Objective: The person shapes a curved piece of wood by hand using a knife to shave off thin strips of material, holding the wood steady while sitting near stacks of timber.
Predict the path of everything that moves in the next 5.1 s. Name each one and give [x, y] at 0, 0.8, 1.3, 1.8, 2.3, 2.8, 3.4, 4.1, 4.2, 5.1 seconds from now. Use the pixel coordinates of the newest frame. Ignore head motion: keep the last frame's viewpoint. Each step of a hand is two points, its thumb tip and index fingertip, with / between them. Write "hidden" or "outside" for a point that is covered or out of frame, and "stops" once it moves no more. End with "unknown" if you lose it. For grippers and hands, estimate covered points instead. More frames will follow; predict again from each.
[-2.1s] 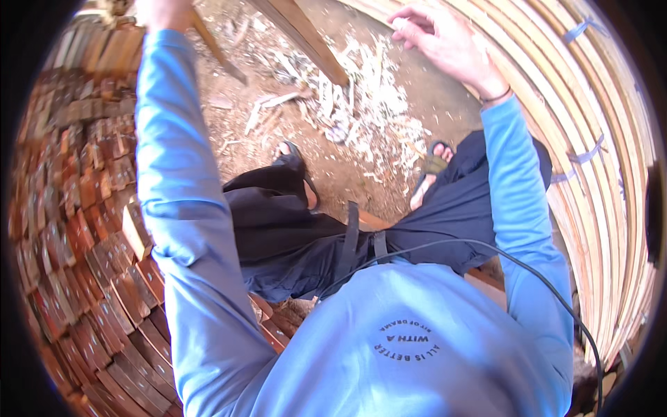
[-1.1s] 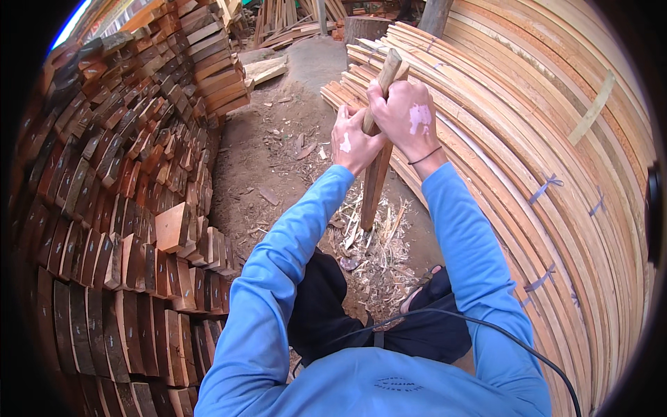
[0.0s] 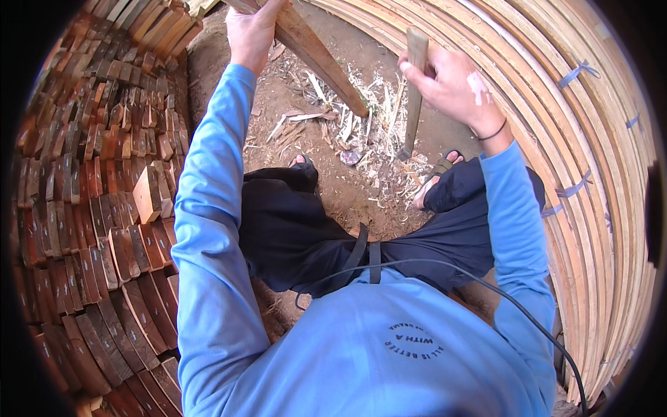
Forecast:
curved tapered piece of wood: [297, 38] [266, 56] [227, 74] [218, 94] [234, 92] [252, 98] [254, 101] [241, 108] [238, 104] [237, 84]
long wooden-handled knife: [414, 106] [418, 202] [421, 162] [400, 87] [381, 139] [368, 143] [392, 149] [376, 145] [377, 142] [393, 148]
left hand: outside [235, 22]/[237, 15] [180, 55]/[177, 54] [183, 86]/[181, 86] [205, 86]/[199, 83] [202, 104]/[199, 101] [199, 106]/[199, 107] [202, 102]/[196, 105] [201, 98]/[200, 99] [199, 73]/[201, 74]
right hand: [404, 64]/[411, 62] [421, 213]/[418, 220] [450, 206]/[433, 205] [420, 136]/[422, 131] [399, 169]/[402, 162] [386, 166]/[391, 174] [395, 165]/[401, 175] [387, 174]/[388, 179] [387, 166]/[389, 175] [402, 171]/[401, 177]

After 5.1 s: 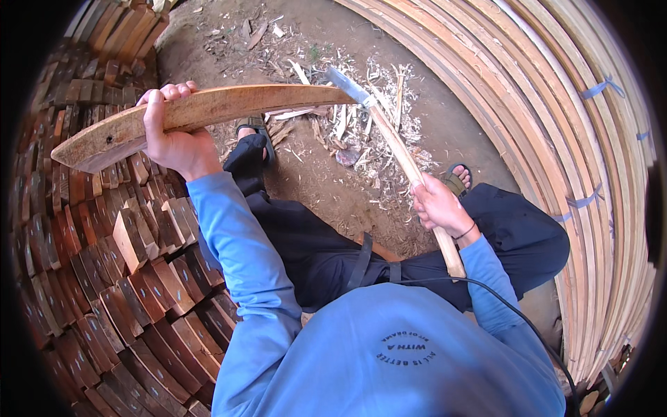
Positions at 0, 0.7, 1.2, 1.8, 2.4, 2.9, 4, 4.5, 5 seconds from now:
curved tapered piece of wood: [206, 106] [211, 116] [214, 119] [215, 119] [216, 119] [215, 129] [233, 115] stops
long wooden-handled knife: [403, 158] [396, 153] [397, 171] [393, 147] [386, 164] [400, 180] [388, 165] [388, 163] [390, 168]
left hand: [152, 101]/[155, 100] [159, 110]/[165, 105] [151, 119]/[160, 114] [150, 122]/[161, 117] [150, 120]/[161, 116] [144, 138]/[153, 132] [148, 126]/[159, 125] [157, 120]/[168, 117] [156, 118]/[168, 115]
right hand: [414, 185]/[413, 192] [401, 172]/[400, 179] [407, 201]/[406, 205] [399, 174]/[398, 179] [388, 185]/[388, 190] [410, 207]/[410, 213] [391, 182]/[391, 188] [393, 179]/[392, 184] [392, 185]/[393, 191]

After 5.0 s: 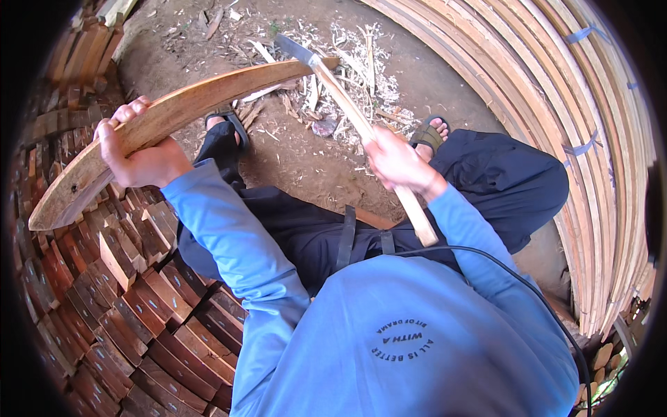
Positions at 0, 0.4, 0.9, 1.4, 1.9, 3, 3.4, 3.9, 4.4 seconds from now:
curved tapered piece of wood: [175, 111] [149, 130] [147, 125] [168, 116] [175, 114] [179, 110] [178, 115] stops
long wooden-handled knife: [365, 129] [375, 133] [375, 131] [379, 139] [376, 143] [357, 125] [371, 139] stops
left hand: [103, 133]/[115, 126] [107, 138]/[113, 133] [108, 126]/[112, 120] [103, 138]/[109, 130] [99, 145]/[109, 138] stops
right hand: [370, 146]/[372, 153] [391, 164]/[389, 171] [391, 163]/[387, 165] [388, 164]/[390, 171] [387, 167]/[388, 175] [364, 145]/[365, 151] [382, 161]/[384, 168] [381, 156]/[381, 164] [385, 167]/[387, 172]

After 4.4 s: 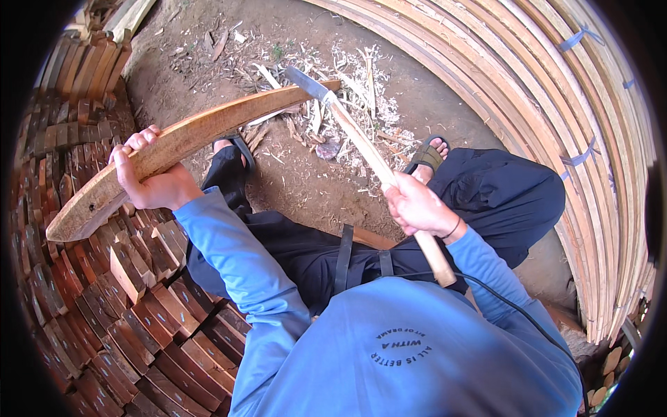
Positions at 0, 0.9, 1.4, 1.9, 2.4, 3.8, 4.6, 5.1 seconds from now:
long wooden-handled knife: [377, 165] [368, 140] [358, 145] [355, 147] [367, 161] [371, 155] [360, 165] [366, 160]
right hand: [388, 190]/[389, 195] [373, 160]/[376, 167] [359, 156]/[362, 163] [359, 158]/[359, 164] [377, 184]/[380, 189] [377, 173]/[378, 180] [368, 187]/[371, 191] [377, 178]/[381, 181]

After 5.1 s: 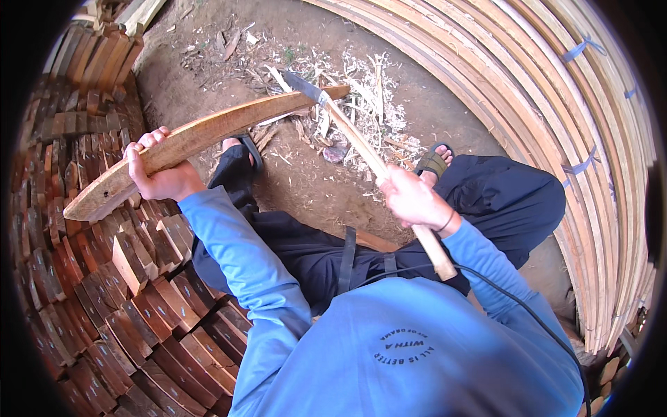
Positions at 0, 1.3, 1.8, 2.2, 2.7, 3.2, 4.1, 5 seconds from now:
curved tapered piece of wood: [198, 133] [201, 132] [199, 135] [202, 129] [198, 123] [201, 121] [209, 140] [212, 149]
long wooden-handled knife: [374, 163] [364, 157] [377, 163] [353, 144] [390, 130] [384, 172] [374, 156] [362, 161]
left hand: [130, 154]/[138, 148] [133, 153]/[143, 146] [132, 154]/[142, 148] [135, 141]/[142, 135] [127, 135]/[138, 131] [130, 131]/[141, 127] [145, 169]/[148, 159] [144, 187]/[149, 177]
right hand: [384, 180]/[388, 184] [369, 177]/[373, 182] [385, 190]/[389, 195] [354, 152]/[354, 159] [387, 149]/[383, 142] [393, 189]/[384, 159] [382, 166]/[373, 147] [374, 173]/[364, 151]

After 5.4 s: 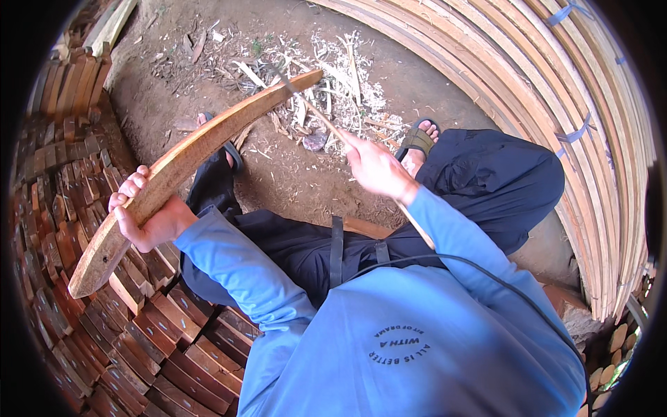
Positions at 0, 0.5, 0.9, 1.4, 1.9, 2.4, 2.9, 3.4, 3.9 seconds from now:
long wooden-handled knife: [346, 143] [337, 149] [345, 158] [342, 158] [356, 156] [348, 163] [351, 136] [357, 148] [365, 168]
right hand: [349, 147]/[340, 129] [341, 156]/[332, 134] [347, 163]/[338, 141] [347, 163]/[337, 139] [359, 159]/[351, 137] [352, 168]/[342, 146] [351, 139]/[345, 123] [362, 157]/[351, 137] [369, 172]/[359, 155]

